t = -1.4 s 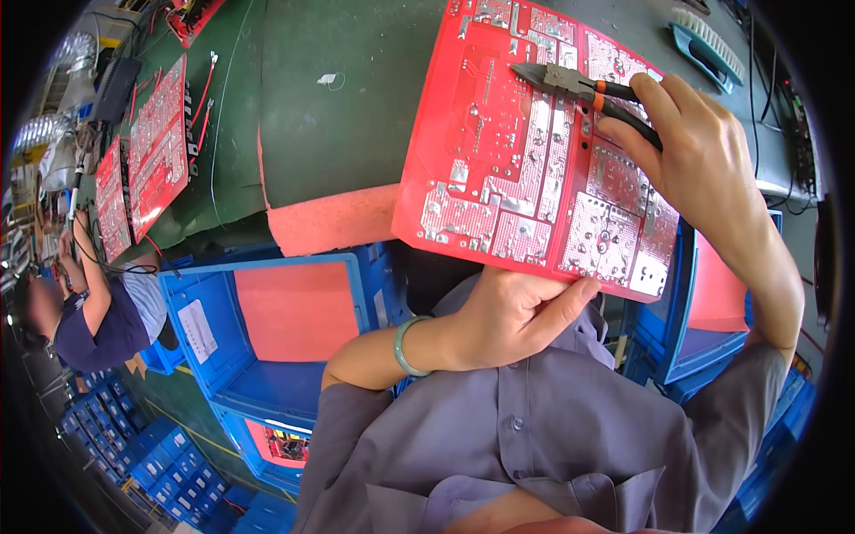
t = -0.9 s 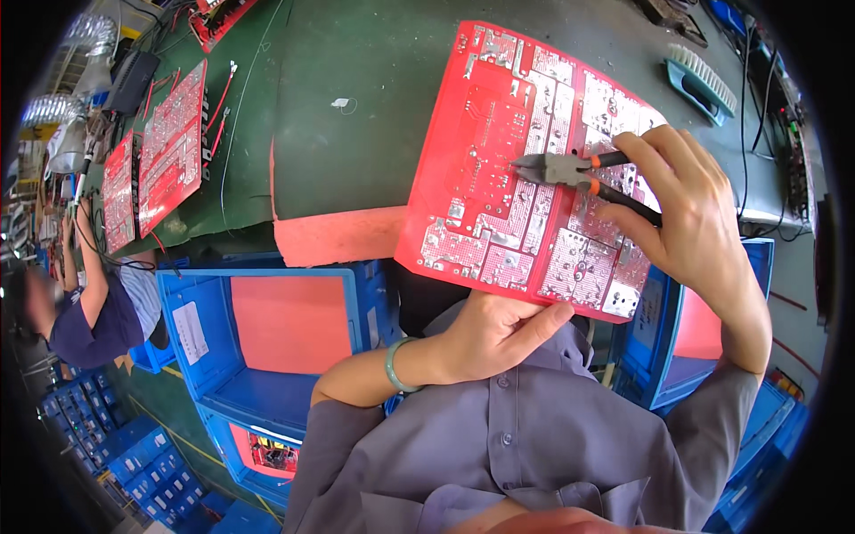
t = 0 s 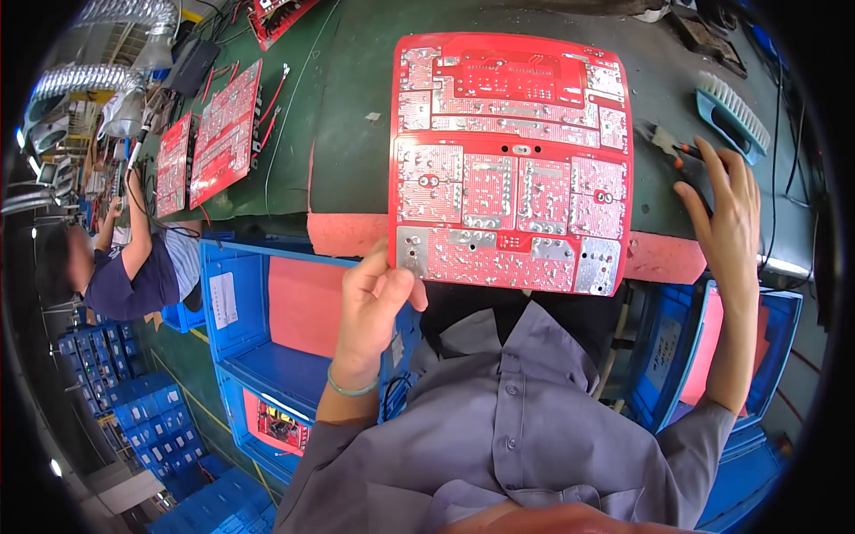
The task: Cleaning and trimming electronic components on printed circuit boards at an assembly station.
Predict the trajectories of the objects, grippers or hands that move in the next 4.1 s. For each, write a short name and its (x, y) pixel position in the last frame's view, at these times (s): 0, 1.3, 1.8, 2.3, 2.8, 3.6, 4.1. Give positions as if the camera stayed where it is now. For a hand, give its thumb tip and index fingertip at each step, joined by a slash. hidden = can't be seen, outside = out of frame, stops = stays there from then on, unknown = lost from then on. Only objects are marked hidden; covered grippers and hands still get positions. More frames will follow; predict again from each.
red printed circuit board: (510, 163) (489, 153) (503, 149) (529, 135) (475, 135) (463, 139) (477, 171)
black and orange side cutters: (679, 154) hidden (683, 183) stops
light blue scrub brush: (731, 119) (601, 142) (699, 108) (665, 92) (667, 102) (658, 168) (497, 13)
left hand: (398, 257)/(417, 254) (425, 227)/(444, 244) (431, 223)/(448, 230) (422, 199)/(440, 196) (354, 158)/(370, 154) (388, 131)/(349, 105) (397, 148)/(364, 115)
right hand: (692, 180)/(704, 142) (622, 180)/(605, 113) (693, 109)/(699, 59) (626, 97)/(651, 37) (662, 102)/(673, 58) (647, 212)/(655, 110) (460, 8)/outside

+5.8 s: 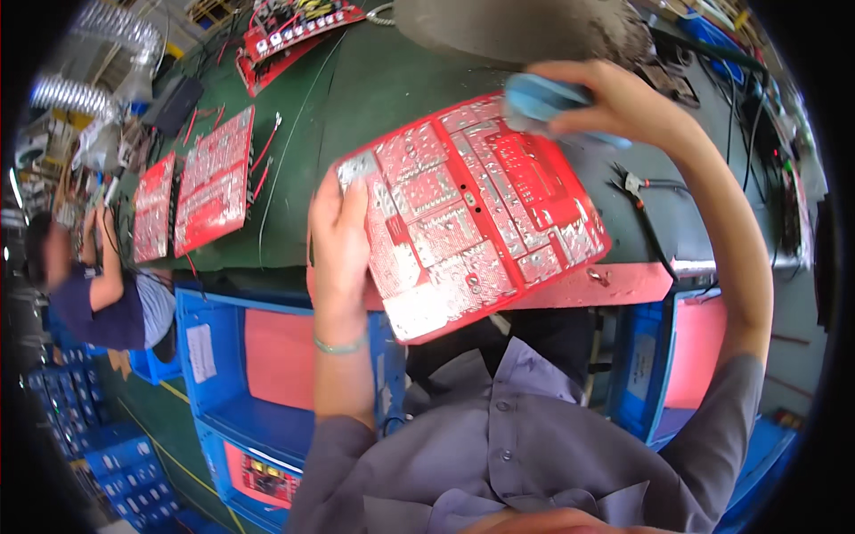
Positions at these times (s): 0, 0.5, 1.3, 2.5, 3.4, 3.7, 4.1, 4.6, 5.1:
red printed circuit board: (468, 214) (464, 209) (465, 211) (458, 194) (474, 193) (481, 223) (476, 234) (487, 242) (482, 256)
light blue scrub brush: (558, 109) (457, 98) (477, 108) (469, 285) (496, 110) (502, 321) (373, 154) (332, 158) (429, 136)
left hand: (354, 176)/(362, 157) (363, 155)/(377, 148) (364, 156)/(377, 139) (356, 150)/(368, 131) (380, 156)/(376, 136) (415, 151)/(397, 137) (400, 160)/(402, 142) (415, 165)/(419, 151) (410, 166)/(424, 159)
right hand: (537, 135)/(504, 83) (467, 120)/(431, 82) (494, 145)/(466, 95) (505, 307)/(462, 270) (526, 126)/(518, 67) (584, 267)/(563, 200) (438, 151)/(414, 102) (387, 151)/(360, 107) (458, 149)/(421, 103)

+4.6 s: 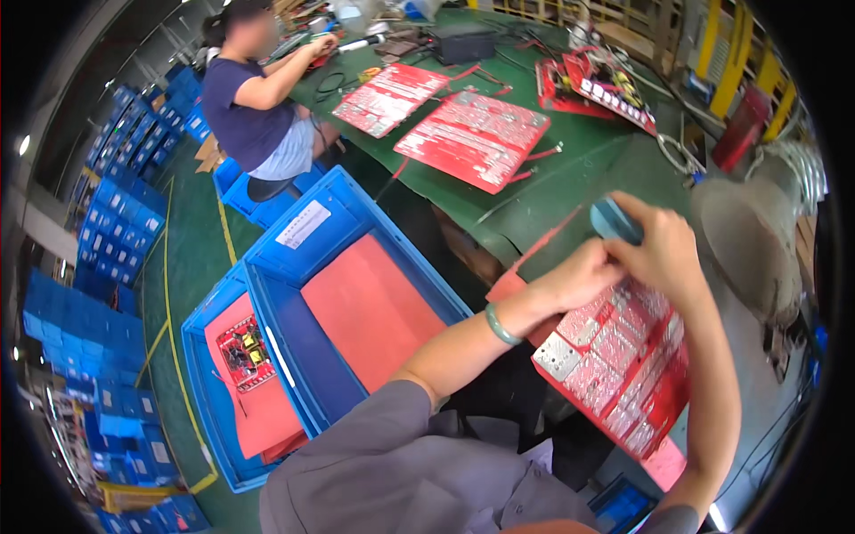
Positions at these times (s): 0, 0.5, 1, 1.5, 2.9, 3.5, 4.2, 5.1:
red printed circuit board: (619, 358) (618, 366) (614, 355) (627, 351) stops
black and orange side cutters: (713, 403) (713, 403) (713, 403) (713, 403) (713, 403) (713, 403) (724, 388) (715, 349)
light blue scrub brush: (617, 227) (666, 268) (616, 400) (628, 373) (755, 391) (758, 382) stops
left hand: (624, 269)/(630, 261) (631, 270)/(636, 273) (621, 262)/(632, 265) (611, 272)/(624, 251) stops
right hand: (627, 247)/(631, 200) (663, 287)/(666, 238) (614, 432)/(615, 394) (618, 405)/(622, 363) (746, 396)/(773, 364) (692, 440)/(737, 402) (731, 415)/(747, 376) (740, 382)/(739, 340)

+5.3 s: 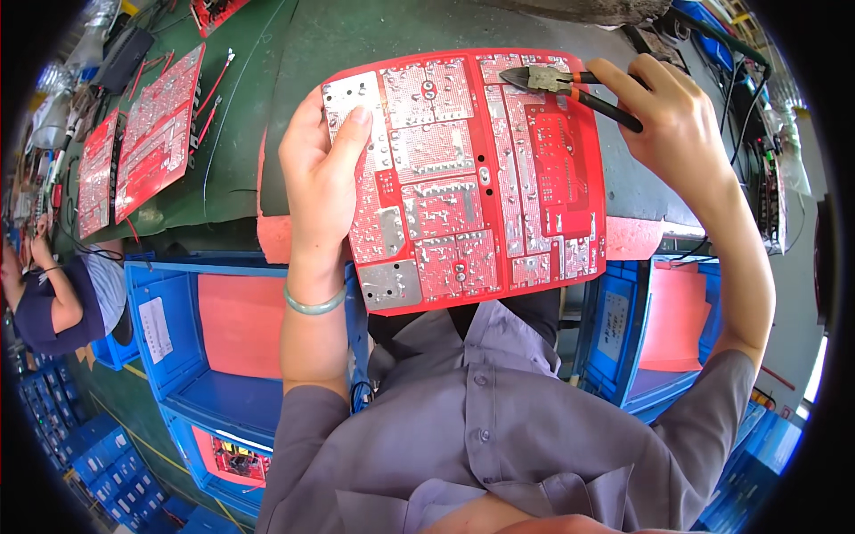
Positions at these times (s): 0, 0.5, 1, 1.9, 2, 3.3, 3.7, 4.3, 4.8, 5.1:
red printed circuit board: (468, 179) (473, 174) (462, 172) (455, 169) (454, 170) (462, 167) (458, 181) (454, 183) (450, 194) (455, 192)
black and orange side cutters: (577, 87) (570, 105) (539, 76) (473, 122) (471, 123) (488, 87) (546, 172) (505, 202) (509, 246) (495, 275)
left hand: (360, 108)/(357, 78) (360, 119)/(346, 79) (361, 128)/(343, 82) (339, 121)/(349, 79) (341, 122)/(351, 79) (360, 111)/(358, 78) (332, 109)/(360, 75) (334, 114)/(362, 77) (337, 112)/(367, 90) (351, 106)/(380, 85)
right hand: (635, 101)/(594, 63) (630, 123)/(596, 64) (615, 84)/(560, 35) (580, 121)/(495, 73) (580, 123)/(495, 78) (577, 103)/(511, 57) (621, 172)/(567, 128) (605, 196)/(532, 158) (605, 228)/(538, 200) (598, 247)/(520, 221)

